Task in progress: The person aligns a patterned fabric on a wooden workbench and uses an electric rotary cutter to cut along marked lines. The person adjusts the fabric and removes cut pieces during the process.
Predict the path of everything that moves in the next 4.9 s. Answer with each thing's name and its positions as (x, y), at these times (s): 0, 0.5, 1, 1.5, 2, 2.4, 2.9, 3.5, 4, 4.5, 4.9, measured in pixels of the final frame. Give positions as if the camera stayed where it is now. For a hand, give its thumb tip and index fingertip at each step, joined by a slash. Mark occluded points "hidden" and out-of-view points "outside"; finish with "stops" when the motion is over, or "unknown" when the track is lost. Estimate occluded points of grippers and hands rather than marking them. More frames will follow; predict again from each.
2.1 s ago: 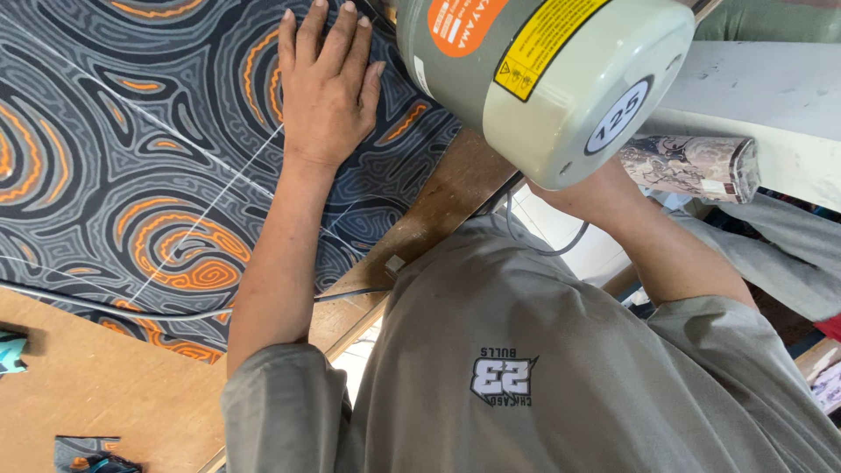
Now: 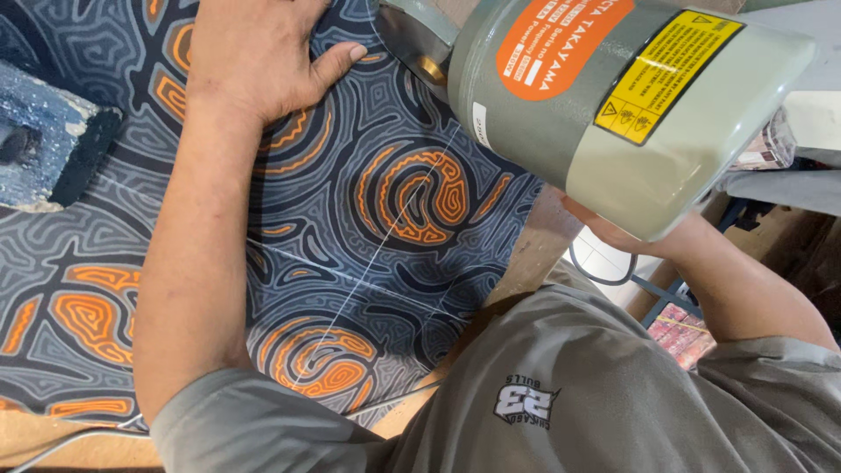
electric rotary fabric cutter: (598, 99) (581, 91) (578, 76) (572, 56) (563, 42) (543, 28) (539, 8) outside outside outside (477, 50)
patterned offcut with teal layers: hidden hidden hidden hidden hidden hidden hidden (514, 91) (540, 106) (485, 210) (303, 407)
left hand: (349, 57)/outside (346, 69)/outside (347, 64)/outside (343, 68)/outside (350, 67)/outside (355, 69)/outside (361, 71)/outside (337, 68)/(294, 3) (549, 154)/(547, 113) (481, 263)/(475, 252) outside/(257, 469)
right hand: (575, 192)/(566, 177) (533, 196)/(533, 201) (512, 200)/(516, 211) (495, 197)/(499, 211) (479, 188)/(484, 199) (466, 173)/(470, 160) (454, 157)/(463, 105) (540, 61)/(550, 25) (560, 56)/(559, 16) (535, 58)/(509, 7) (570, 134)/(558, 85)

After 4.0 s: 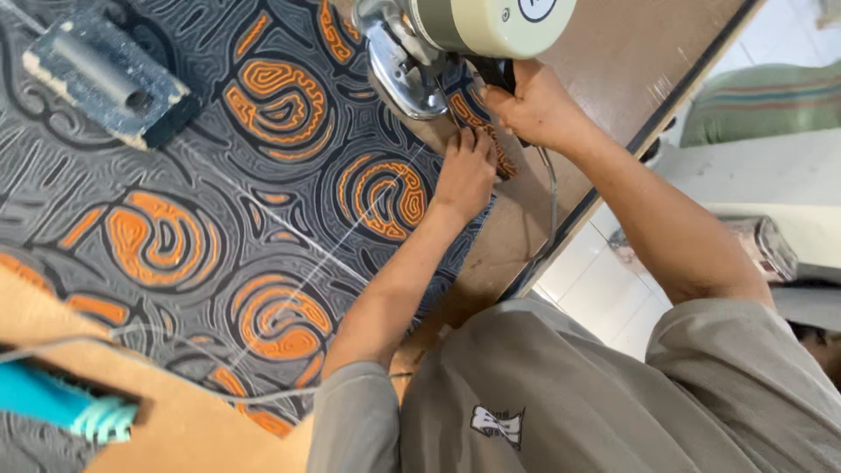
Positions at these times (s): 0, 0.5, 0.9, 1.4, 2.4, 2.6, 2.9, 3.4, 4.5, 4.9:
electric rotary fabric cutter: (467, 33) (437, 20) (435, 79) (412, 80) (399, 110) (403, 141) (379, 323) (291, 452) (251, 454) (251, 455)
patterned offcut with teal layers: (482, 135) (433, 196) (254, 348) outside outside stops
grey power cord: (197, 361) (197, 361) (197, 361) (197, 361) (176, 469) outside outside outside stops
left hand: (488, 172)/(487, 143) (426, 234)/(422, 226) (209, 385)/(204, 376) outside outside outside outside outside (113, 429)/(117, 413) (120, 427)/(125, 410)
right hand: (485, 90)/(487, 69) (472, 91)/(459, 61) (494, 146)/(486, 111) (455, 118)/(469, 125) (445, 176)/(448, 162) (461, 226)/(463, 220) (398, 384)/(402, 367) outside outside outside

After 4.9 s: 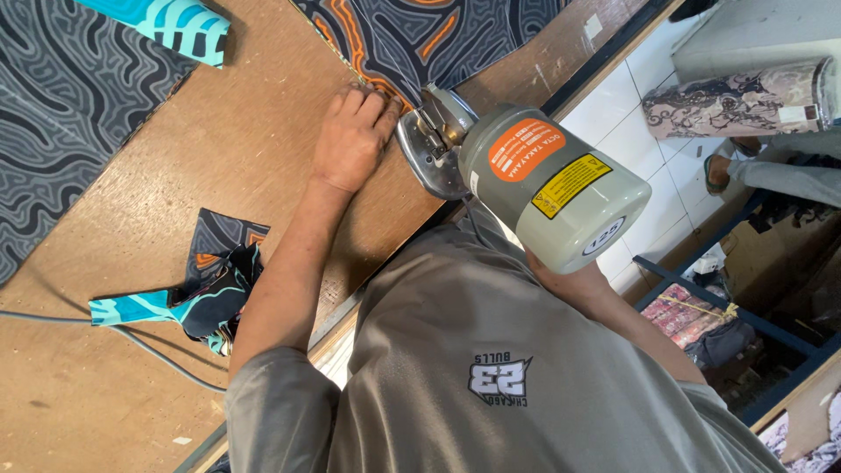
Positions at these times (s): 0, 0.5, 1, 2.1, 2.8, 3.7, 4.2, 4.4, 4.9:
electric rotary fabric cutter: (536, 177) (533, 178) (522, 162) (504, 113) (462, 63) outside outside outside outside
narrow grey-orange fabric offcut: hidden hidden hidden hidden hidden (363, 64) (347, 55) stops
left hand: (387, 126)/(397, 102) (387, 129)/(400, 105) (388, 134)/(398, 107) (350, 44)/(342, 25) outside outside outside stops
right hand: (530, 241)/(524, 220) (520, 246)/(516, 224) (511, 231)/(504, 209) (488, 192)/(480, 164) (447, 146)/(437, 124) (433, 83)/(419, 56) (430, 45)/(407, 26) (413, 20)/outside outside

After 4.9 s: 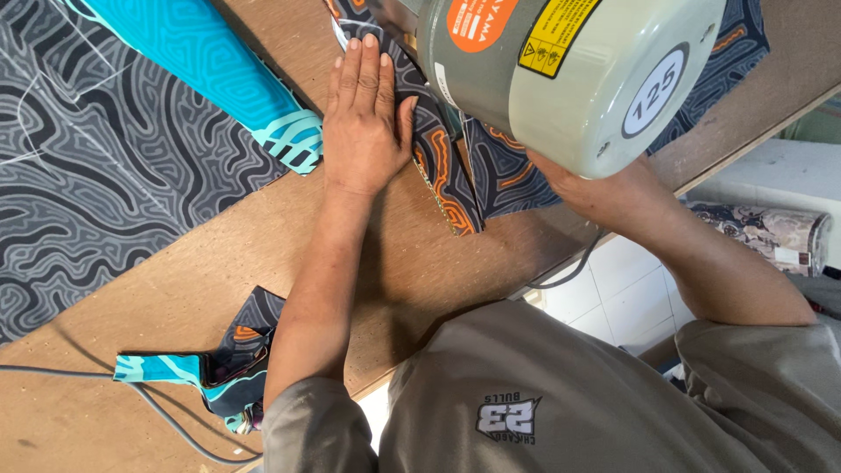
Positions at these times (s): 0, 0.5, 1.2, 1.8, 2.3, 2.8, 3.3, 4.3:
electric rotary fabric cutter: (552, 59) (545, 25) (541, 3) outside outside (513, 209) (608, 279) (595, 248)
narrow grey-orange fabric offcut: (434, 151) (432, 151) (431, 147) (430, 150) (430, 185) (210, 422) (199, 437) hidden
bunch of colourful fabric scraps: (247, 361) (247, 361) (247, 361) (247, 361) (247, 361) (247, 361) (247, 361) (9, 455)
left hand: (409, 97)/(384, 53) (408, 99)/(381, 53) (408, 101)/(383, 56) (407, 107)/(381, 62) (398, 158)/(406, 122) outside (224, 434)/(207, 437) (63, 456)/outside
right hand: (529, 150)/(523, 122) (538, 123)/(521, 100) (565, 91)/(541, 68) (535, 65)/(503, 23) (518, 48)/(492, 25) (522, 271)/(510, 245) (591, 320)/(589, 304) (598, 300)/(596, 280)

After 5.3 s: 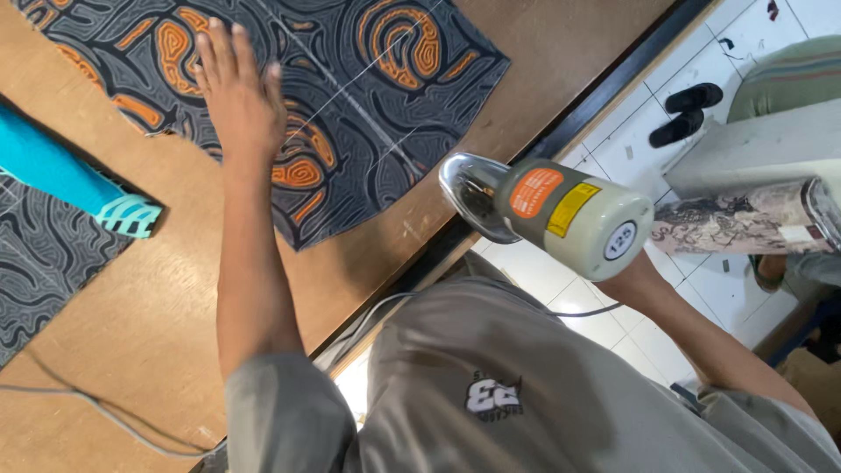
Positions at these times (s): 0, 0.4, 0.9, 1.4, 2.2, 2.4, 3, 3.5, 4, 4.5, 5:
electric rotary fabric cutter: (559, 213) (661, 117) (676, 59) (655, 56) (678, 38) (686, 48) (685, 85) (661, 104) (641, 115) (631, 124) (597, 114)
left hand: (274, 65)/(233, 21) (429, 195)/(414, 170) (410, 183)/(406, 174) (381, 88)/(340, 50) (390, 65)/(355, 27) (457, 118)/(447, 98) (479, 129)/(475, 114) (475, 122)/(471, 105) (472, 117)/(472, 99) (470, 108)/(470, 101) (470, 119)/(474, 92)
right hand: (573, 255)/(568, 231) (651, 169)/(651, 149) (654, 118)/(659, 113) (638, 109)/(645, 109) (660, 93)/(661, 76) (663, 104)/(664, 93) (669, 138)/(668, 129) (659, 150)/(653, 135) (654, 161)/(644, 149) (654, 171)/(637, 156) (605, 164)/(590, 142)

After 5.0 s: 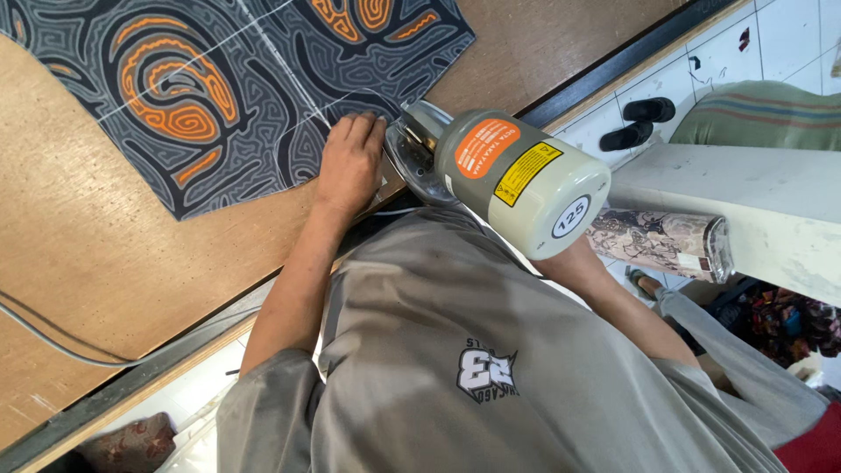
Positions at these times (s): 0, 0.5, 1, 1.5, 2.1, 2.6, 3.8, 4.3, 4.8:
electric rotary fabric cutter: (513, 173) (510, 169) (508, 165) (511, 147) (513, 125) (509, 91) (503, 32) outside outside
left hand: (376, 146)/(383, 116) (376, 153)/(382, 119) (377, 149)/(381, 120) (379, 151)/(381, 120) (382, 157)/(386, 125) (389, 157)/(390, 133) (401, 150)/(397, 128) (410, 143)/(403, 124) (414, 140)/(406, 120)
right hand: (511, 229)/(498, 203) (506, 227)/(494, 205) (498, 218)/(489, 197) (517, 211)/(501, 187) (513, 194)/(501, 172) (513, 162)/(499, 150) (529, 104)/(514, 94) (536, 62)/(521, 60) (566, 6)/(543, 10)

